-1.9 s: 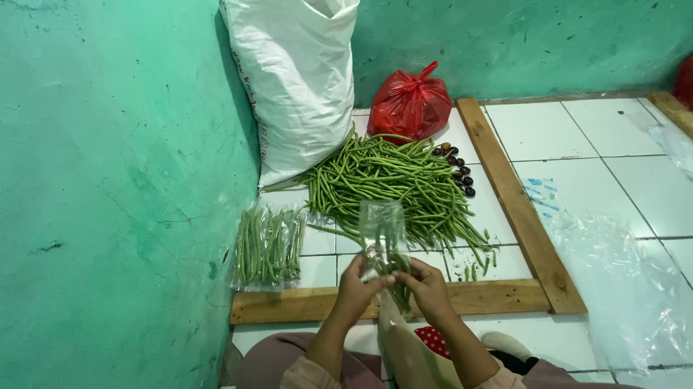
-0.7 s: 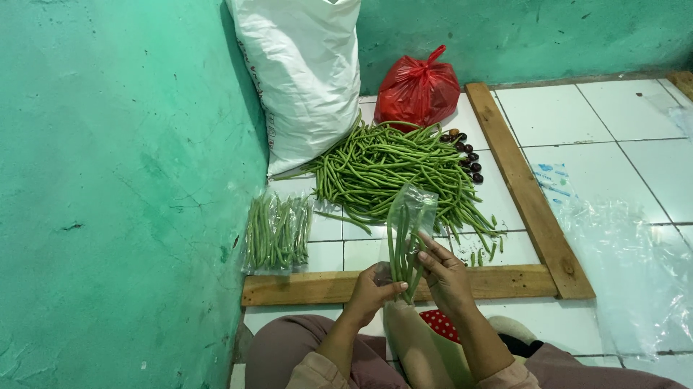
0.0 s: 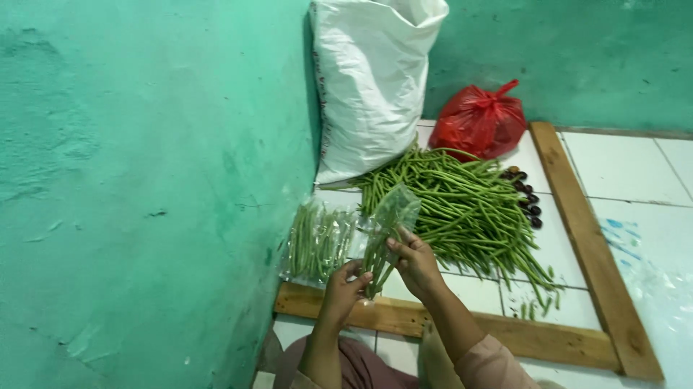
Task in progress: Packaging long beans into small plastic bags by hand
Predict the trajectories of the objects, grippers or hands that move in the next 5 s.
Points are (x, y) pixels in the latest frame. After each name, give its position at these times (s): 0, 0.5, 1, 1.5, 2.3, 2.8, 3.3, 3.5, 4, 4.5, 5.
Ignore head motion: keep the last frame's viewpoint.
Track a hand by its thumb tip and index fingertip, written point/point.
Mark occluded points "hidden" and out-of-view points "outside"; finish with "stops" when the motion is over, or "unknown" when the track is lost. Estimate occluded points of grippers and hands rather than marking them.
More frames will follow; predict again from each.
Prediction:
small clear bag of long beans: (387, 240) (310, 235) (297, 238) (303, 237) stops
small clear plastic bag: hidden hidden hidden hidden hidden hidden hidden hidden outside outside (666, 318)
left hand: (370, 273)/(366, 260) (298, 259)/(296, 255) (289, 252)/(268, 256) (333, 251)/(306, 247) (387, 266)/(369, 243) (579, 342)/(579, 314) outside/(670, 375) outside/(685, 377) outside/(687, 378) outside/(684, 385) (654, 339)/(617, 312)
right hand: (389, 242)/(394, 223) (322, 222)/(326, 219) (309, 230)/(314, 211) (312, 251)/(314, 227) (435, 280)/(432, 257) outside outside outside outside outside (688, 336)/outside

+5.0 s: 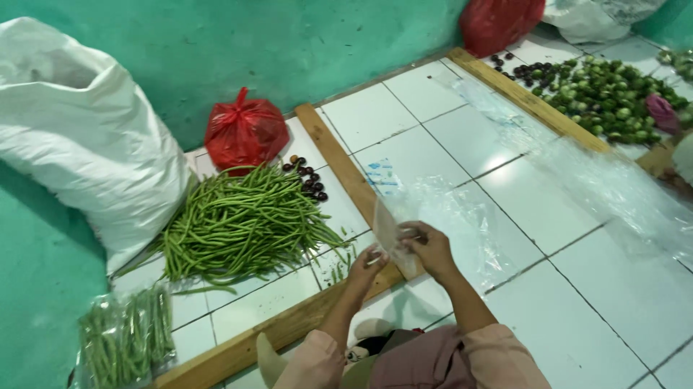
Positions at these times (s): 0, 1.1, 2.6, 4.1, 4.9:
small clear plastic bag: (392, 236) (194, 331) (204, 307) (198, 308) (202, 297)
green long bean: hidden hidden hidden (200, 257) (190, 275)
left hand: (389, 256)/(376, 244) (206, 317)/(206, 321) (202, 301)/(204, 301) (196, 301)/(196, 303) (187, 302)/(193, 288)
right hand: (401, 243)/(400, 225) (193, 314)/(184, 306) (243, 250)/(243, 245) (224, 243)/(218, 240) (210, 268)/(203, 260)

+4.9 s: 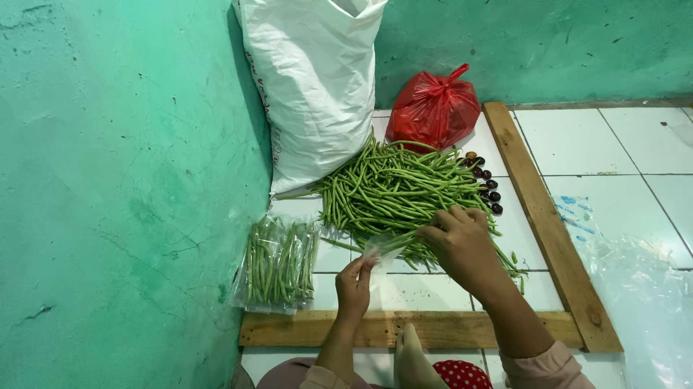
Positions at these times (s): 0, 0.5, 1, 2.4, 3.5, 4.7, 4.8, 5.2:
small clear plastic bag: (384, 263) (390, 273) (386, 272) (371, 240) (378, 245) (396, 253) (396, 253) (390, 254)
green long bean: (398, 240) (381, 254) (377, 267) (352, 248) (358, 255) (375, 264) stops
green long bean: hidden hidden hidden (418, 230) (421, 211) (394, 237) (391, 242) (387, 265)
left hand: (372, 261)/(375, 249) (382, 260)/(393, 263) (375, 257)/(386, 255) (367, 256)/(364, 250) (375, 257)/(373, 251) (394, 268)/(391, 254) (394, 269)/(392, 256) (387, 263)/(387, 252)
right hand: (422, 242)/(418, 230) (389, 245)/(380, 240) (389, 250)/(386, 240) (429, 232)/(432, 226) (444, 207)/(444, 205) (402, 221)/(403, 213) (389, 228)/(391, 220) (379, 229)/(386, 234)

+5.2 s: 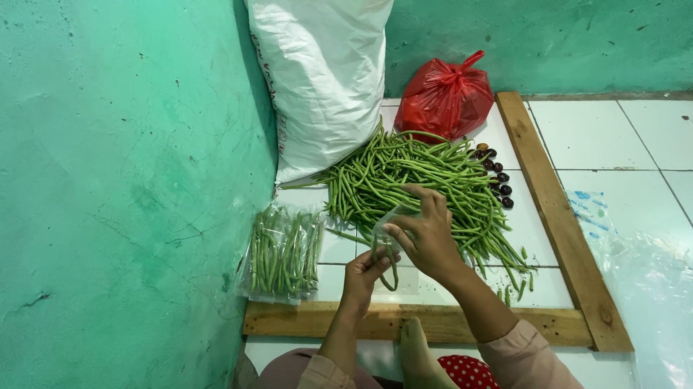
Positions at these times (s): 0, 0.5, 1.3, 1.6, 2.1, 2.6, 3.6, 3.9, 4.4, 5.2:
small clear plastic bag: (396, 249) (391, 246) (378, 238) (382, 239) (384, 237) (389, 242) (406, 252) (402, 256) (393, 254) (374, 239)
green long bean: (376, 259) (374, 256) (363, 251) (366, 252) (368, 251) (371, 253) hidden hidden hidden hidden
green long bean: (392, 259) (382, 257) (372, 252) (374, 254) (375, 254) (377, 255) hidden hidden hidden hidden
green long bean: hidden hidden hidden (435, 227) (435, 214) (484, 193) (419, 228) (398, 255) (393, 264) (373, 246)
left hand: (392, 258)/(393, 246) (387, 258)/(388, 247) (379, 251)/(376, 243) (383, 253)/(381, 245) (384, 253)/(381, 244) (387, 257)/(383, 246) (402, 266)/(401, 256) (402, 265)/(404, 255) (394, 257)/(397, 249) (376, 251)/(375, 250)
right hand: (386, 223)/(393, 228) (395, 220)/(397, 217) (441, 242)/(434, 223) (443, 238)/(444, 230) (449, 218)/(458, 210) (573, 189)/(568, 193) (430, 203)/(441, 202) (409, 215)/(417, 192) (384, 231)/(382, 212) (443, 202)/(442, 189)

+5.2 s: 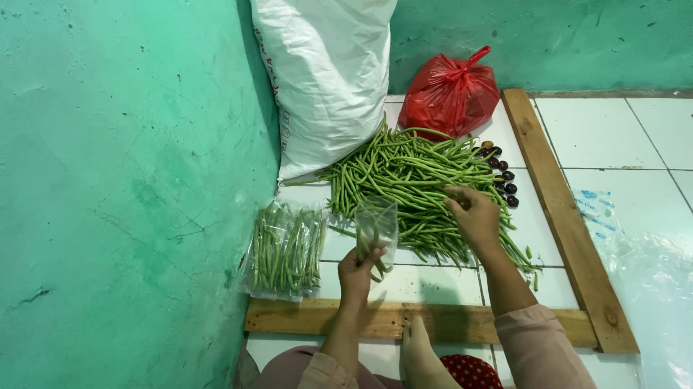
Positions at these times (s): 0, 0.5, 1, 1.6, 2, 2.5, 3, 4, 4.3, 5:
small clear plastic bag: (377, 238) (386, 243) (387, 245) (395, 244) (404, 251) (399, 255) (394, 253) stops
green long bean: hidden (432, 221) (447, 205) (498, 201) (443, 224) (402, 257) (397, 255) stops
green long bean: hidden hidden hidden hidden hidden hidden hidden (456, 235) (454, 232) (511, 188)
left hand: (378, 250)/(378, 249) (391, 256)/(391, 251) (392, 257)/(392, 253) (393, 261)/(394, 252) (403, 263)/(401, 263) (405, 262)/(403, 260) (398, 256)/(396, 254) (395, 257)/(393, 250) (393, 258)/(391, 250) (391, 261)/(391, 250)
right hand: (447, 201)/(447, 188) (440, 223)/(438, 213) (458, 195)/(467, 192) (593, 170)/(604, 172) (481, 182)/(490, 178) (401, 221)/(406, 213) (406, 236)/(399, 211) (478, 243)/(478, 237) (469, 236)/(472, 233) (567, 178)/(566, 183)

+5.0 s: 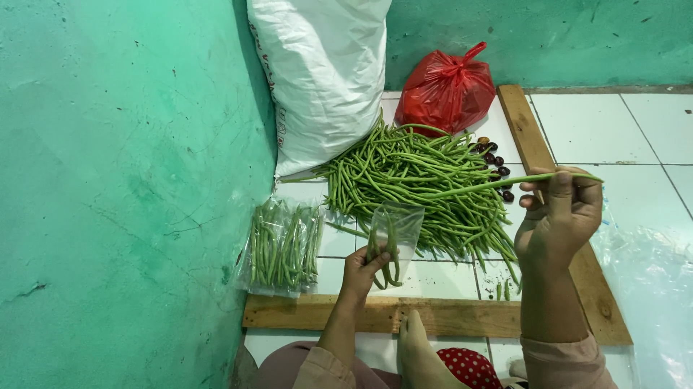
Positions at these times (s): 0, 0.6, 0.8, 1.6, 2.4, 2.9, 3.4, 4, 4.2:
small clear plastic bag: (395, 243) (401, 246) (399, 247) (398, 252) (398, 257) (403, 254) (405, 253) (388, 240) (355, 243)
green long bean: (509, 182) (443, 212) (412, 228) (405, 250) (406, 260) (408, 260) (408, 256) (392, 246) (359, 249)
left hand: (390, 256)/(390, 245) (399, 258)/(397, 257) (403, 255)/(403, 255) (398, 257)/(399, 252) (402, 256)/(403, 251) (400, 256)/(398, 242) (391, 251)/(393, 242) (389, 279)/(373, 244) (346, 279)/(331, 246)
right hand: (565, 171)/(564, 176) (463, 189)/(470, 177) (426, 203)/(429, 195) (406, 229)/(409, 226) (422, 232)/(428, 230) (391, 256)/(393, 245) (390, 271)/(399, 246) (379, 251)/(382, 236) (348, 243)/(353, 232)

